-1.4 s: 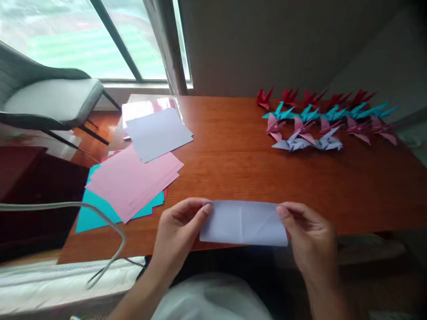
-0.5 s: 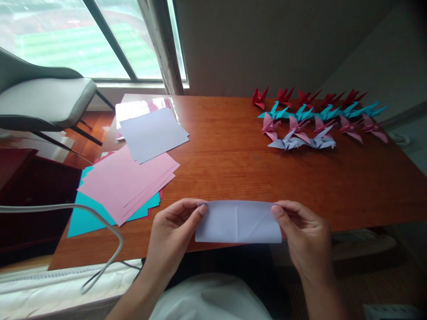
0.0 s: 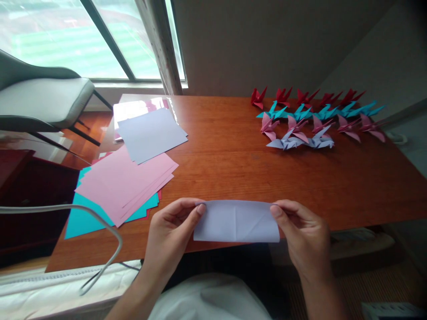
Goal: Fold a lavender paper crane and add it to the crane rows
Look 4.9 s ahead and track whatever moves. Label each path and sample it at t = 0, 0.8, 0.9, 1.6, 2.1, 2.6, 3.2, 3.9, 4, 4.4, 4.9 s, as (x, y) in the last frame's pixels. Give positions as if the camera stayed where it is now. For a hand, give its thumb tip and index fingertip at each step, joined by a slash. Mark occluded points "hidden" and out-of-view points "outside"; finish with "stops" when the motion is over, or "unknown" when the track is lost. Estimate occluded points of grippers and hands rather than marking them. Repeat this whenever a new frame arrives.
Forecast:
creased lavender paper sheet: (236, 221) (228, 202) (228, 200) stops
left hand: (205, 207)/(203, 208) (199, 192)/(203, 192) (200, 190)/(204, 190) (203, 188)/(208, 182) (217, 199)/(226, 194) (217, 209)/(222, 203) (226, 265)/(228, 205) (207, 265)/(228, 207) stops
right hand: (269, 209)/(271, 208) (253, 187)/(254, 194) (252, 186)/(253, 192) (249, 185)/(249, 179) (238, 194)/(230, 193) (238, 199)/(230, 197) (243, 227)/(229, 207) (272, 235)/(255, 216) (281, 236)/(262, 216) (256, 233)/(231, 208) (281, 245)/(261, 215)

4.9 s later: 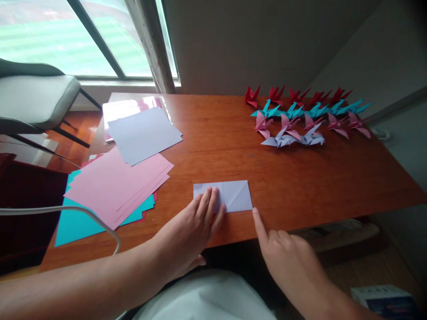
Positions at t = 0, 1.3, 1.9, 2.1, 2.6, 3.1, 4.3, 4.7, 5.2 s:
creased lavender paper sheet: (223, 196) (222, 197) (222, 195) (221, 196) (222, 197) (223, 192) (215, 194) (236, 190) (240, 195)
left hand: (208, 262)/(226, 205) (194, 245)/(196, 218) (241, 258)/(230, 210) (230, 252)/(221, 213) (208, 249)/(198, 214) (219, 215)/(227, 204) (193, 204)/(199, 203) (214, 197)/(214, 196) (211, 207)/(212, 190)
right hand: (278, 240)/(258, 212) (238, 212)/(226, 197) (232, 210)/(224, 196) (232, 210)/(224, 196) (233, 209)/(225, 195) (249, 199)/(240, 189) (270, 194)/(266, 197) (246, 203)/(241, 214) (246, 202)/(245, 210)

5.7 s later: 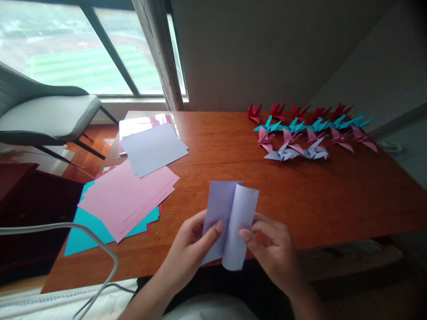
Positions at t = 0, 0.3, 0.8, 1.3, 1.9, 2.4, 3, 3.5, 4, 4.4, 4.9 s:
left hand: (226, 224)/(229, 225) (211, 214)/(215, 214) (206, 213)/(204, 232) (210, 213)/(213, 207) (209, 212)/(207, 200) (209, 212)/(205, 199) (215, 216)/(217, 202) (217, 215)/(220, 203) (219, 216)/(222, 207) stops
right hand: (241, 231)/(247, 247) (261, 216)/(261, 233) (259, 214)/(253, 215) (258, 214)/(252, 211) (258, 213)/(251, 213) (260, 212)/(251, 210) (262, 212)/(252, 204) (257, 217)/(249, 212) (262, 219)/(252, 211) (262, 219)/(253, 213) (259, 218)/(251, 211)

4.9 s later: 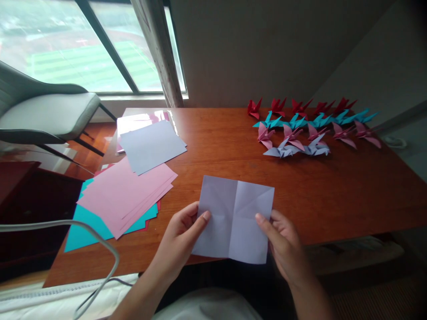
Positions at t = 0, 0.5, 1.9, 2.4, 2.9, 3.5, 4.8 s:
creased lavender paper sheet: (233, 219) (232, 219) (235, 226) (235, 226) (235, 217) (234, 219) (230, 230)
left hand: (214, 213)/(220, 207) (214, 213)/(217, 206) (203, 220)/(207, 225) (202, 219)/(207, 224) (204, 213)/(201, 220) (205, 212)/(201, 223) (210, 218)/(214, 209)
right hand: (256, 215)/(249, 209) (256, 214)/(249, 209) (267, 225)/(263, 232) (263, 223)/(261, 226) (266, 215)/(266, 208) (265, 215)/(265, 205) (260, 217)/(253, 209)

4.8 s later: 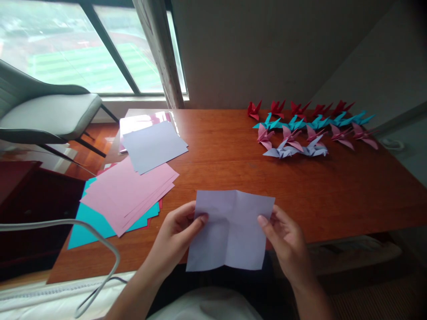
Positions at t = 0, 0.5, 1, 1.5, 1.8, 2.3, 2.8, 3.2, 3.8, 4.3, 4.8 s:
creased lavender paper sheet: (231, 228) (232, 216) (220, 221) (231, 226) (232, 225) (230, 220) (229, 230) (228, 229) (227, 226) (232, 232) (236, 220)
left hand: (211, 216)/(215, 208) (225, 220)/(231, 210) (214, 212)/(219, 203) (213, 214)/(216, 211) (215, 214)/(218, 212) (207, 210)/(210, 204) (207, 221)/(207, 204) (207, 237)/(212, 216) (210, 238)/(207, 210) (202, 226)/(205, 224) (208, 233)/(212, 224)
right hand: (259, 215)/(253, 207) (253, 229)/(248, 213) (242, 242)/(221, 232) (254, 215)/(246, 215) (257, 212)/(250, 221) (249, 225)/(241, 218) (265, 229)/(254, 231) (262, 224)/(252, 224) (261, 231)/(257, 219) (267, 233)/(262, 226) (270, 230)/(262, 225)

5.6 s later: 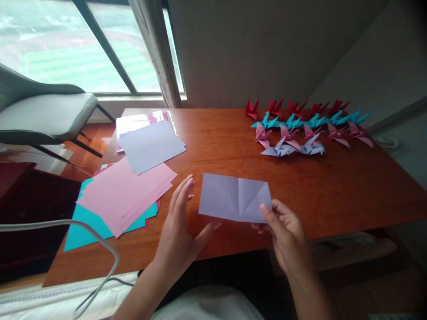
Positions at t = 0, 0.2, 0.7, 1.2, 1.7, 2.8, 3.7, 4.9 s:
creased lavender paper sheet: (237, 198) (234, 217) (237, 221) (237, 225) (236, 230) (240, 232) (236, 243) (234, 233)
left hand: (214, 219)/(194, 180) (212, 225)/(216, 195) (213, 226)/(218, 226) (216, 229)/(215, 231) (211, 231)/(215, 230) (223, 234)/(227, 234) (228, 233)/(231, 241) (216, 228)/(221, 237)
right hand: (261, 207)/(258, 212) (259, 206)/(256, 196) (281, 206)/(267, 202) (253, 231)/(254, 211) (258, 230)/(255, 221) (260, 233)/(248, 231) (248, 236)/(245, 247) (278, 226)/(274, 230)

